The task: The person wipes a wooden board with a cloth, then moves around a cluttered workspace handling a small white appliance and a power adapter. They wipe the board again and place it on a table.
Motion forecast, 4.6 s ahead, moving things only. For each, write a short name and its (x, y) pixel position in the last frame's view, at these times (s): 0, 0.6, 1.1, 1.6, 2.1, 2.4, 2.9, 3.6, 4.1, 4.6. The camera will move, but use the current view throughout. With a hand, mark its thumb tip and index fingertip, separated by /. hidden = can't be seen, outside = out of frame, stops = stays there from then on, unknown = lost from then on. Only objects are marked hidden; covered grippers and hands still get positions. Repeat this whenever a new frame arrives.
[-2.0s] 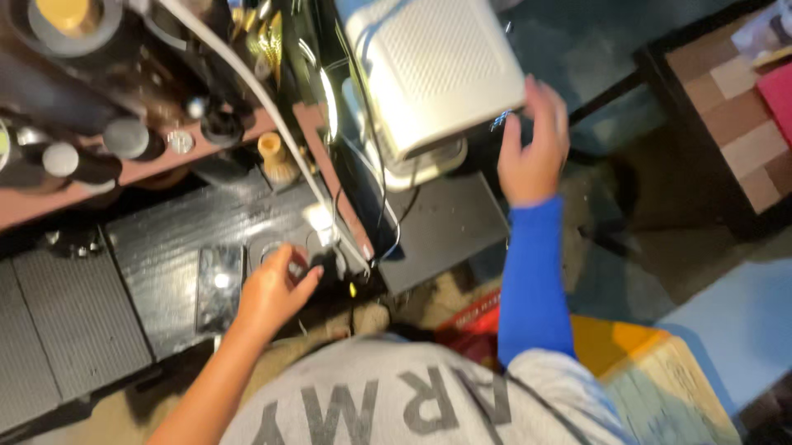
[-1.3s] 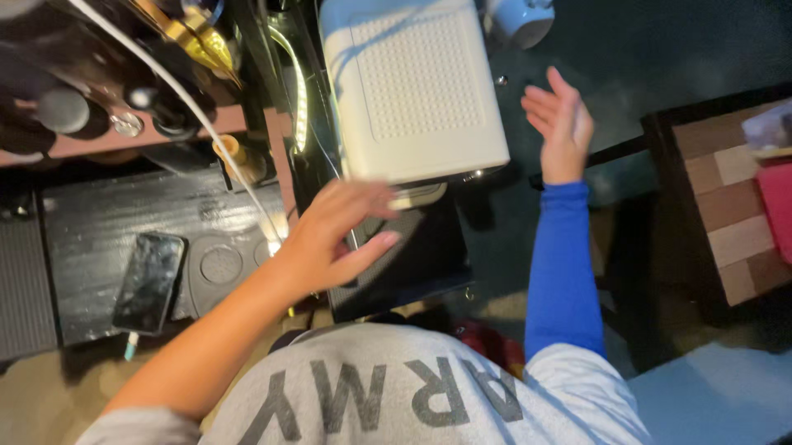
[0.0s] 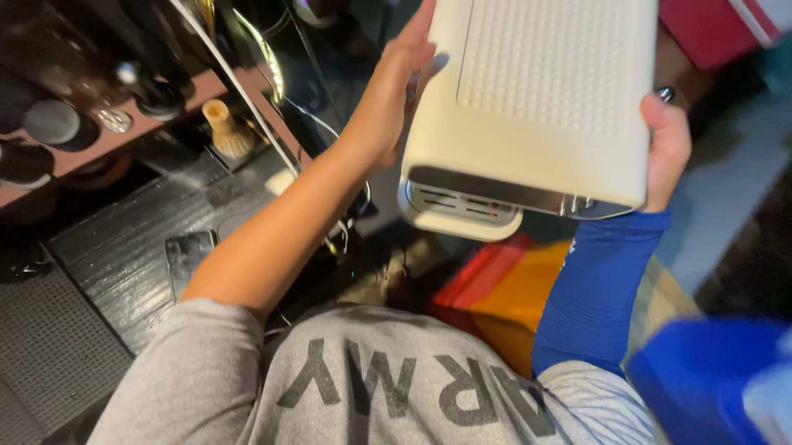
cream espresso machine: (535, 80) outside outside outside outside outside outside outside outside outside
black smartphone: (191, 257) (191, 257) (191, 257) (191, 257) (191, 257) (191, 257) (191, 257) (231, 268) (267, 244) (263, 232)
black power cord: (323, 141) (323, 141) (323, 141) (323, 141) (323, 141) (323, 141) (323, 141) (323, 141) (333, 140) (347, 139)
left hand: (423, 54)/(444, 2) (461, 363)/(454, 381) outside outside outside outside outside outside outside outside
right hand: (658, 99)/(614, 64) outside outside outside outside outside/(7, 427) (131, 386)/(167, 350) (243, 307)/(282, 267) (274, 268)/(314, 233) (346, 181)/(349, 161)

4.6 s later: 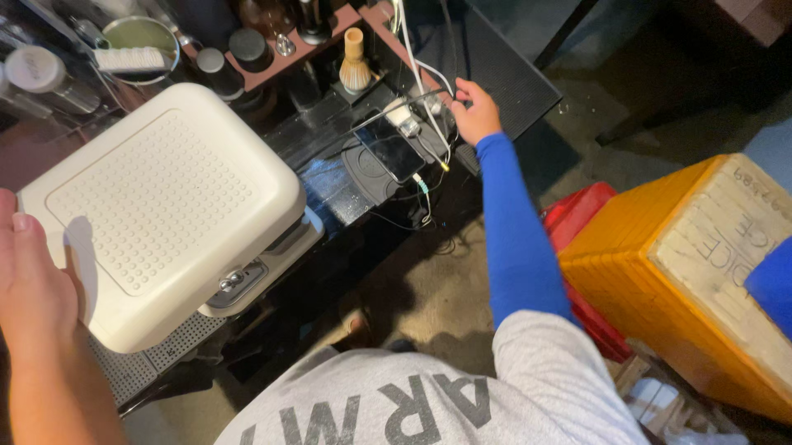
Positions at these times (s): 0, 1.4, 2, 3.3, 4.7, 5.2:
cream espresso machine: (161, 213) (104, 231) (117, 223) hidden hidden hidden
white charger with black cable: hidden hidden hidden hidden (431, 220) (452, 234)
black power cord: (427, 95) (346, 136) stops
left hand: (22, 227)/(6, 196) outside (104, 283)/(112, 267) (423, 249)/(419, 246) (417, 230)/(417, 226) (417, 234)/(412, 227)
right hand: (451, 102)/(454, 82) (215, 206)/(223, 134) (219, 195)/(217, 131) (471, 230)/(469, 229) (428, 235)/(427, 235) (428, 234)/(430, 239)

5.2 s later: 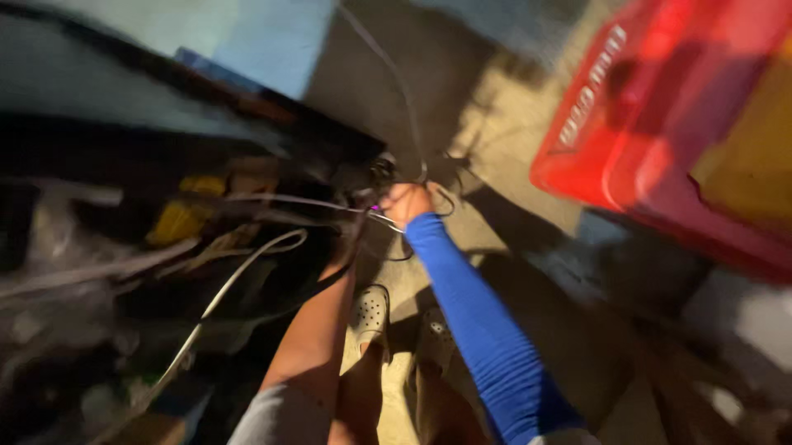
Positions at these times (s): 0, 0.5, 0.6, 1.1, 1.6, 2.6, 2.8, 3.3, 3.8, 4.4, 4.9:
white charger with black cable: (425, 182) (482, 211) (525, 260) outside outside hidden hidden hidden hidden hidden outside
left hand: (367, 198)/(355, 187) (357, 229)/(344, 214) (341, 272)/(338, 255) (77, 286)/(82, 292) (102, 284)/(112, 299) unknown
right hand: (383, 195)/(392, 199) (486, 233)/(477, 221) (525, 283)/(511, 276) outside outside unknown

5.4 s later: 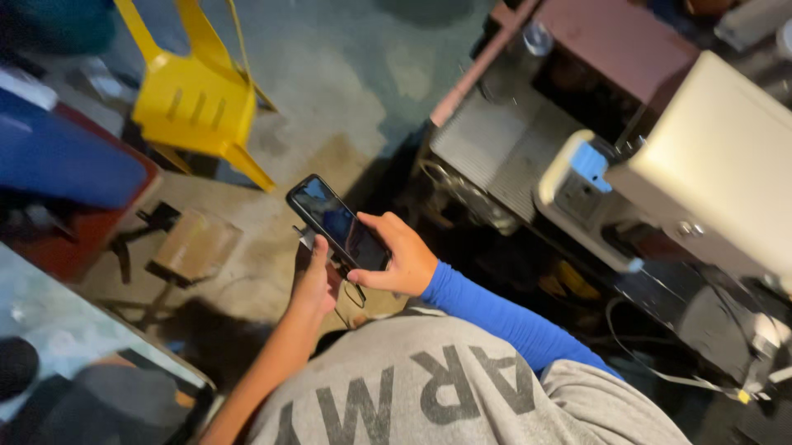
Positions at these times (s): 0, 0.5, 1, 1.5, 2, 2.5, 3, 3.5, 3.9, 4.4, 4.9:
black smartphone: (338, 226) (247, 90) outside outside outside outside outside outside hidden hidden hidden
white charger with black cable: (309, 239) (218, 94) hidden hidden hidden outside outside outside hidden hidden hidden
left hand: (321, 236)/(330, 224) (253, 96)/(263, 94) outside outside outside outside outside outside outside outside outside
right hand: (356, 278)/(363, 213) (246, 125)/(278, 88) outside outside outside outside outside outside outside outside outside

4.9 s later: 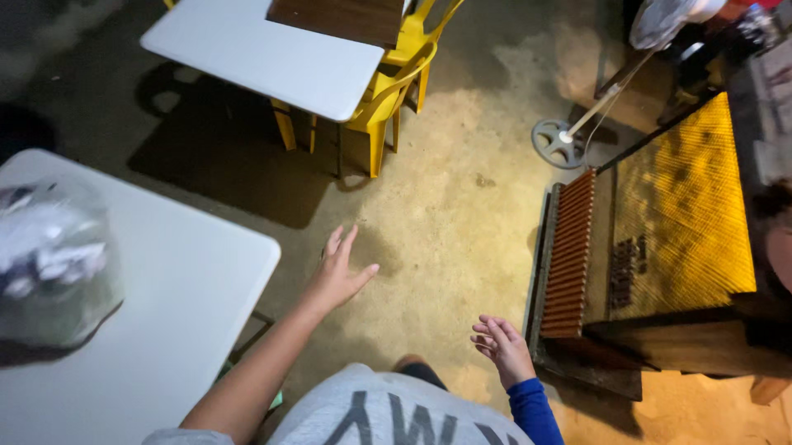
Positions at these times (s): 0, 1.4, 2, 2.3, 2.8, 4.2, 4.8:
dark brown wooden tray: (337, 17) outside outside (459, 22) (588, 246) outside outside
left hand: (373, 271)/(350, 229) (307, 77)/(304, 83) (327, 58)/(331, 59) (394, 78)/(400, 69) (529, 246)/(540, 250) outside outside
right hand: (491, 323)/(482, 320) (395, 41)/(402, 61) (408, 94)/(408, 100) (442, 200)/(434, 208) (453, 407)/(446, 402) outside outside

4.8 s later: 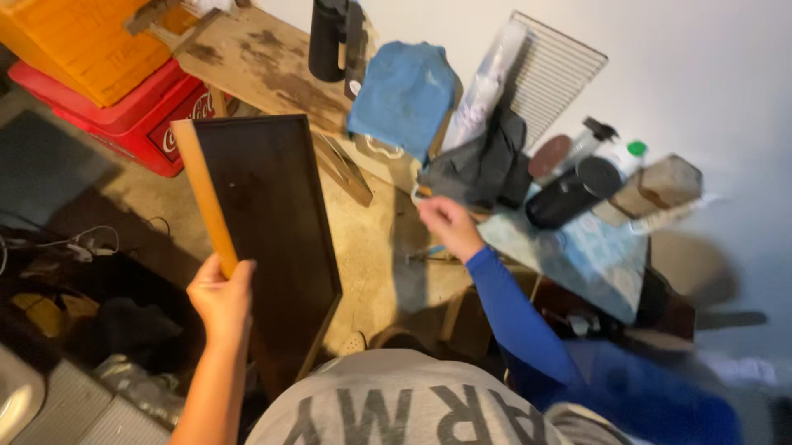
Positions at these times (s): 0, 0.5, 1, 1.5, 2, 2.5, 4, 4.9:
dark brown wooden tray: (266, 235) (244, 161) (257, 135) (250, 130) (216, 79) (150, 38) outside (68, 50)
dark grey cloth: hidden hidden (430, 61) (448, 18) outside (174, 55) (174, 144) (171, 162)
left hand: (250, 256)/(242, 243) (229, 183)/(218, 175) (238, 157)/(229, 150) (235, 148)/(222, 141) (199, 112)/(189, 102) (170, 120)/(150, 101) (60, 149)/(39, 137) (106, 152)/(76, 135)
right hand: (424, 210)/(419, 205) (435, 49)/(434, 48) (435, 58)/(441, 63) outside/(462, 4) outside (190, 95)/(167, 63) (121, 88)/(98, 34) (170, 140)/(162, 121)

